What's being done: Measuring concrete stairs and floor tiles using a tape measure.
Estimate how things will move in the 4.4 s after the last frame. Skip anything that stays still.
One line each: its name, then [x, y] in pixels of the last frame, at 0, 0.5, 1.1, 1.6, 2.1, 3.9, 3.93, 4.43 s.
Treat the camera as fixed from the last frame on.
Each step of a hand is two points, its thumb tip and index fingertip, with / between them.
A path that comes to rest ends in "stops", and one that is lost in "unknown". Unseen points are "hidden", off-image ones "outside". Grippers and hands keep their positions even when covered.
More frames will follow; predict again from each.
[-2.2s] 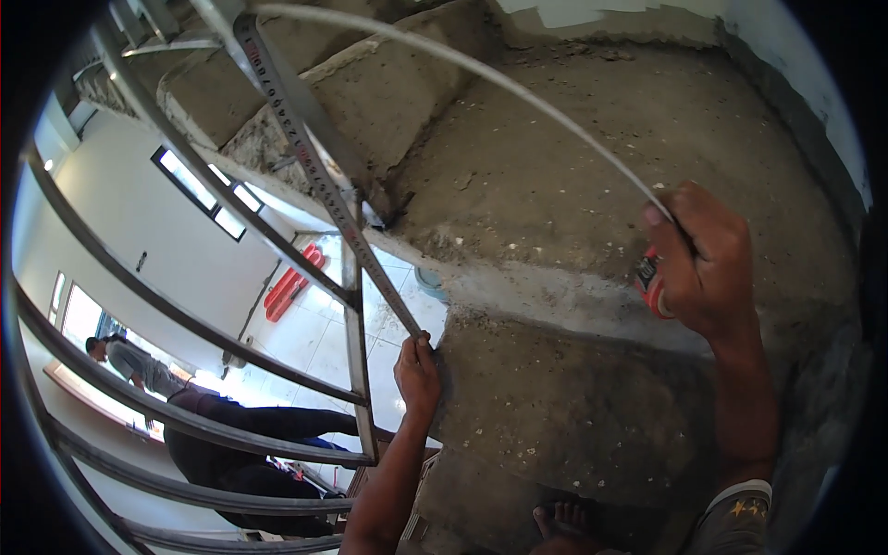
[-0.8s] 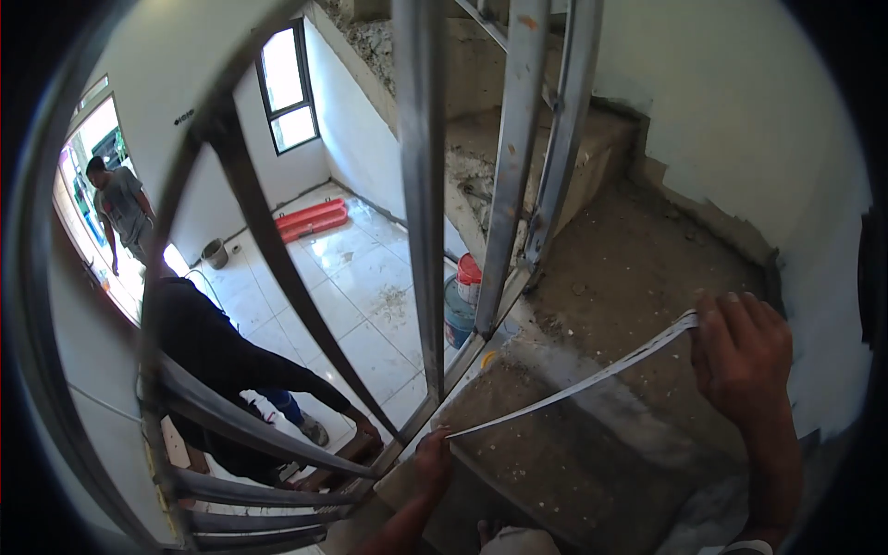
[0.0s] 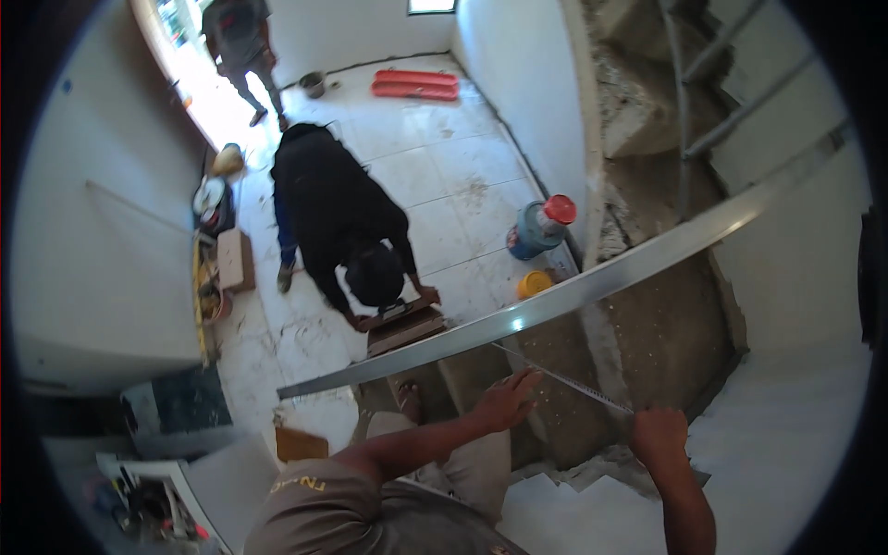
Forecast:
red tape measure: [638, 420] [647, 463] [519, 471] [417, 474] [327, 479] [340, 266] [337, 259] [326, 204]
left hand: [531, 402]/[532, 379] [361, 465]/[357, 470] [346, 422]/[342, 425] [319, 403]/[318, 407] [284, 380]/[280, 388] [354, 181]/[354, 183] [358, 175]/[358, 176] [389, 200]/[390, 200]
right hand: [641, 427]/[643, 422] [642, 441]/[648, 441] [519, 457]/[518, 457] [431, 458]/[421, 456] [341, 471]/[334, 471] [358, 269]/[351, 271] [353, 264]/[346, 265] [334, 220]/[330, 219]

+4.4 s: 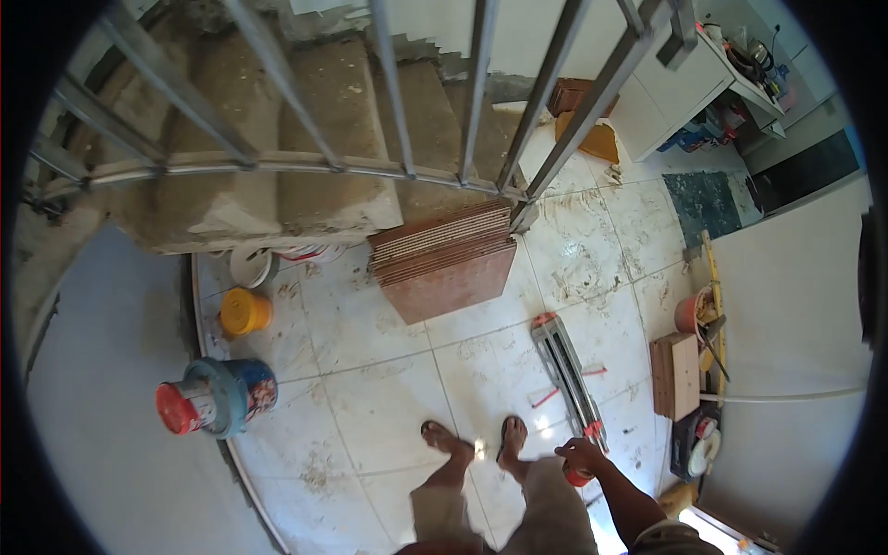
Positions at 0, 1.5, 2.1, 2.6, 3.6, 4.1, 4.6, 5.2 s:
red tape measure: [576, 473] [534, 306] [542, 399] [541, 432] [540, 435] [549, 435] [527, 414] [439, 419]
wood-pattern ceramic tile: [450, 286] [456, 302] [471, 355] [472, 383] stops
left hand: [459, 487]/[457, 487] [388, 323]/[379, 307] [426, 381]/[431, 381] [434, 416]/[432, 422] [452, 354]/[440, 331] [474, 381]/[470, 355] [398, 448]/[394, 445] [440, 411]/[438, 392]
right hand: [561, 448]/[567, 449] [534, 273]/[533, 271] [538, 379]/[540, 372] [532, 415]/[537, 407] [532, 417]/[539, 410] [536, 419]/[544, 414] [508, 404]/[511, 399] [440, 403]/[437, 400]

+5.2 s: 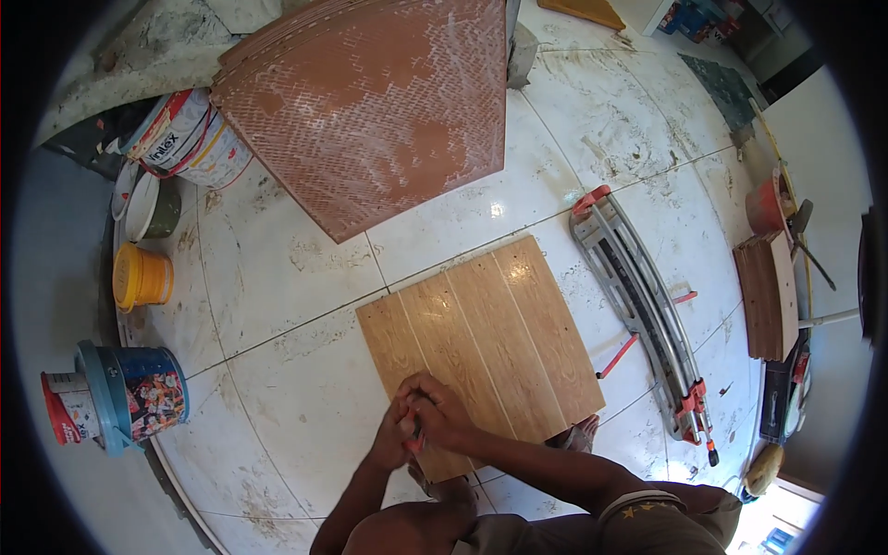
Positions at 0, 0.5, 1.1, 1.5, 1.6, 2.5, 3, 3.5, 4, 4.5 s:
red tape measure: [412, 436] [361, 359] [342, 334] [336, 343] [337, 344] [340, 332] [336, 333] [334, 331] stops
left hand: [410, 420]/[410, 380] [380, 364]/[367, 359] [351, 321]/[338, 329] [350, 320]/[341, 330] [351, 321]/[341, 329] [357, 313]/[337, 321] stops
right hand: [408, 403]/[402, 397] [449, 333]/[450, 324] [461, 281]/[457, 268] [456, 285]/[454, 276] [455, 286]/[454, 276] [461, 278]/[454, 266] stops

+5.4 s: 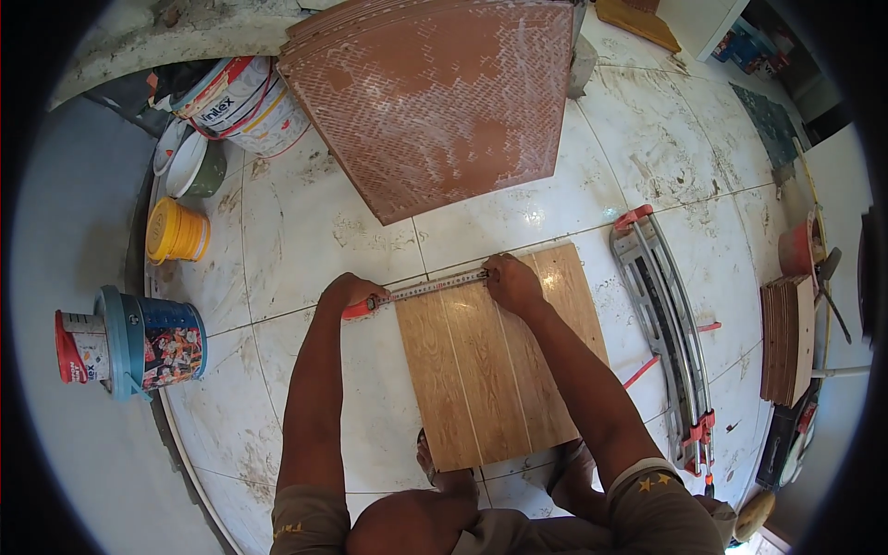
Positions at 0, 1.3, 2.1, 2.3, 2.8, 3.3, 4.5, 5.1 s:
red tape measure: [358, 308] [360, 304] [351, 307] [353, 304] [355, 306] [361, 301] [368, 391] [471, 412]
left hand: [387, 296]/[371, 304] [382, 293]/[370, 305] [374, 292]/[360, 304] [377, 291]/[363, 303] [381, 294]/[375, 303] [381, 292]/[369, 302] [384, 367]/[384, 375] [481, 383]/[483, 392]
right hand: [492, 276]/[489, 267] [489, 283]/[485, 272] [478, 278]/[477, 270] [482, 278]/[479, 270] [484, 283]/[483, 273] [486, 281]/[484, 271] [541, 254]/[539, 240] [540, 296]/[518, 295]

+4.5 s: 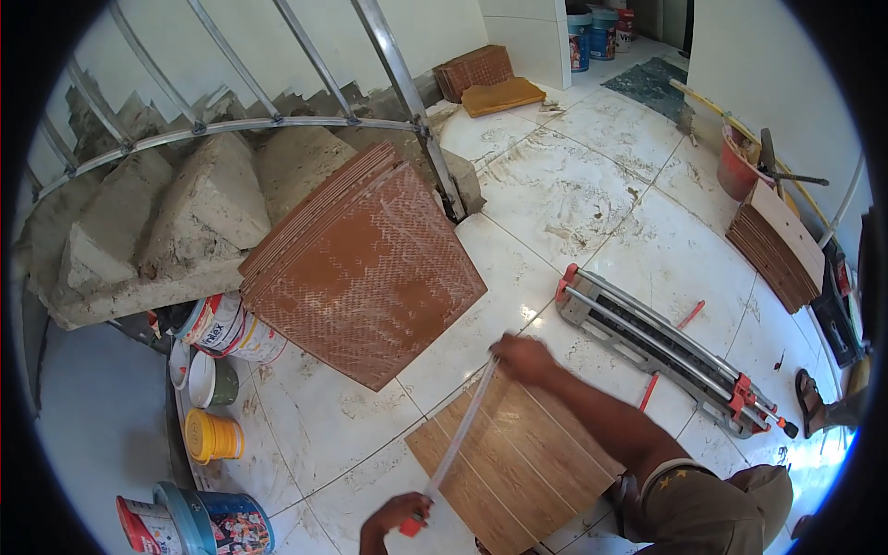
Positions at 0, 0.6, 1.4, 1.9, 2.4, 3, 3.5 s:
red tape measure: [412, 523] [506, 507] [539, 543] [540, 542] [551, 541] [560, 532] [573, 520]
left hand: [422, 502]/[427, 508] [505, 481]/[513, 487] [541, 544]/[538, 544] [539, 529]/[545, 544] unknown
right hand: [500, 360]/[494, 350] [513, 393]/[499, 401] [559, 281]/[569, 257] [557, 290]/[568, 291] [546, 278]/[552, 285] [531, 330]/[537, 324] [527, 359]/[526, 320]

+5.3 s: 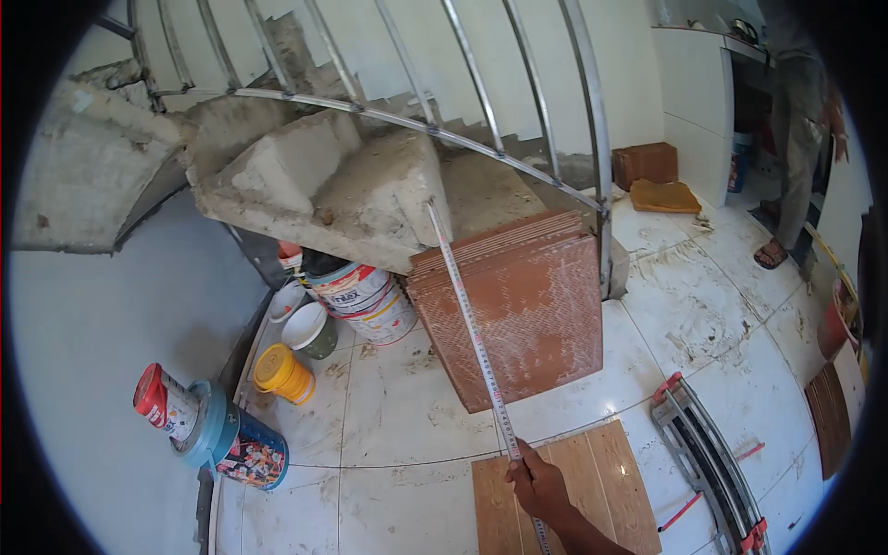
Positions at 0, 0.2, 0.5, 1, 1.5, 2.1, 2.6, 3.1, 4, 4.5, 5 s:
red tape measure: [541, 538] [529, 540] [483, 492] [480, 532] [446, 502] [509, 544] [520, 548] outside outside outside outside
right hand: [514, 465]/[514, 442] [497, 486]/[494, 461] [484, 496]/[479, 473] [491, 497]/[495, 470] [497, 506]/[494, 484] [544, 470]/[543, 457] [550, 461]/[547, 456] [569, 447]/[562, 441] [606, 433]/[596, 436] [567, 458]/[562, 461] [563, 464]/[562, 464]

